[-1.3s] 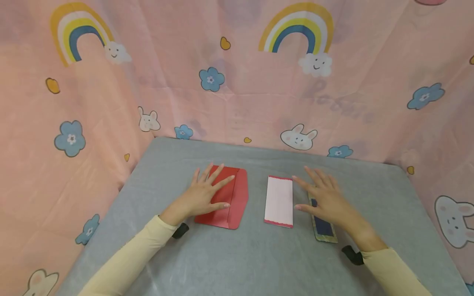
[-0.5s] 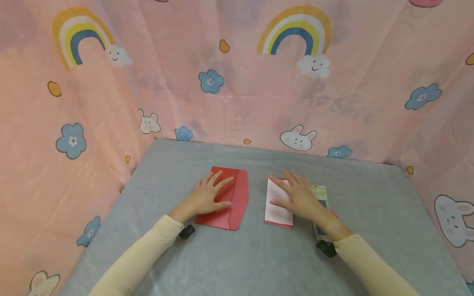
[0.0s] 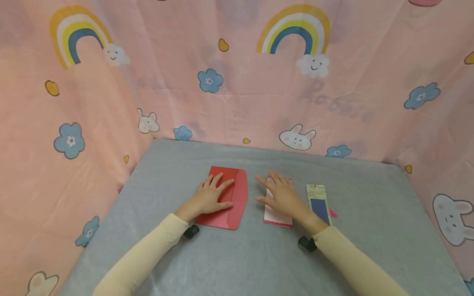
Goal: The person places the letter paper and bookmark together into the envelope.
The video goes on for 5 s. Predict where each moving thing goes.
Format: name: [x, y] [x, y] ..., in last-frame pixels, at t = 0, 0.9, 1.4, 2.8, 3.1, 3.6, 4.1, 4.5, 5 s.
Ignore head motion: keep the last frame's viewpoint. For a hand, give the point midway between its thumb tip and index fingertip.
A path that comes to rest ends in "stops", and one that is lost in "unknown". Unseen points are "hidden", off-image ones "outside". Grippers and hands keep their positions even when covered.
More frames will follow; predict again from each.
right hand: [263, 188] [247, 187] [245, 186] unknown

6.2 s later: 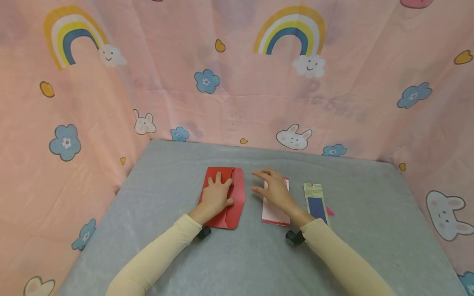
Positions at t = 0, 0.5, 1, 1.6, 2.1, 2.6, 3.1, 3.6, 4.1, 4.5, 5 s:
white letter paper with red edges: [276, 204] [276, 204] [276, 204] [276, 201] [276, 201] [277, 201] [276, 200] [272, 197] [263, 193] [256, 192] [250, 193]
right hand: [259, 180] [278, 181] [289, 186] [288, 192] [288, 193] [286, 192] [289, 190] [285, 187] [277, 184] [269, 183] [262, 183]

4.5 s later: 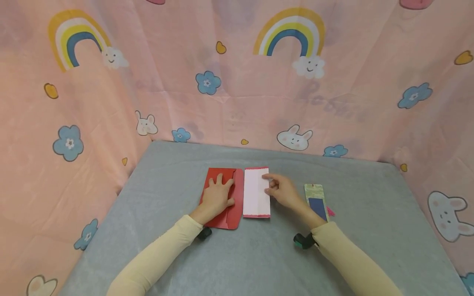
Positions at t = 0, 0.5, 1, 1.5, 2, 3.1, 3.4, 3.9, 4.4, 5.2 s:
white letter paper with red edges: [257, 192] [250, 194] [246, 194] [242, 194] [241, 194] stops
right hand: [270, 183] [263, 183] [259, 184] [256, 185] [253, 185] [248, 185] [248, 185] [255, 183] stops

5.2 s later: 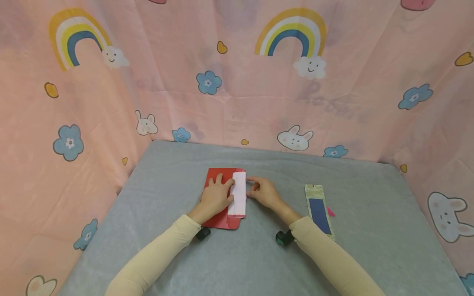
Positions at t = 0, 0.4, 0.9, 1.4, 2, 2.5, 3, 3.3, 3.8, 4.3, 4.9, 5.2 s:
right hand: [253, 186] [251, 186] [250, 185] [248, 185] [246, 185] [245, 184] [244, 183] [244, 183] [242, 183] stops

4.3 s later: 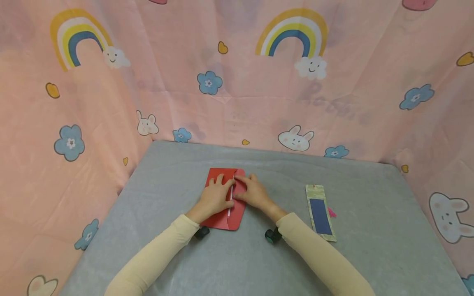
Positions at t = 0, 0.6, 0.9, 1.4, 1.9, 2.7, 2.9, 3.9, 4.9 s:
right hand: [241, 185] [241, 185] [240, 186] [240, 185] [241, 185] [242, 184] [246, 183] [304, 187] [320, 200]

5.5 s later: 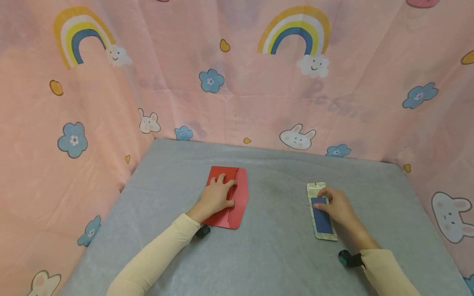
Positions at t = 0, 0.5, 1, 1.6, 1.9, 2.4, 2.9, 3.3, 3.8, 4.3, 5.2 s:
blue and green bookmark: [321, 211] [322, 212] [324, 210] [321, 205] [313, 200] [306, 198] [299, 195] [292, 196] [282, 194] [273, 193] [257, 195]
right hand: [322, 201] [325, 199] [325, 196] [322, 191] [317, 187] [309, 183] [303, 181] [296, 182] [287, 183] [280, 185] [264, 187]

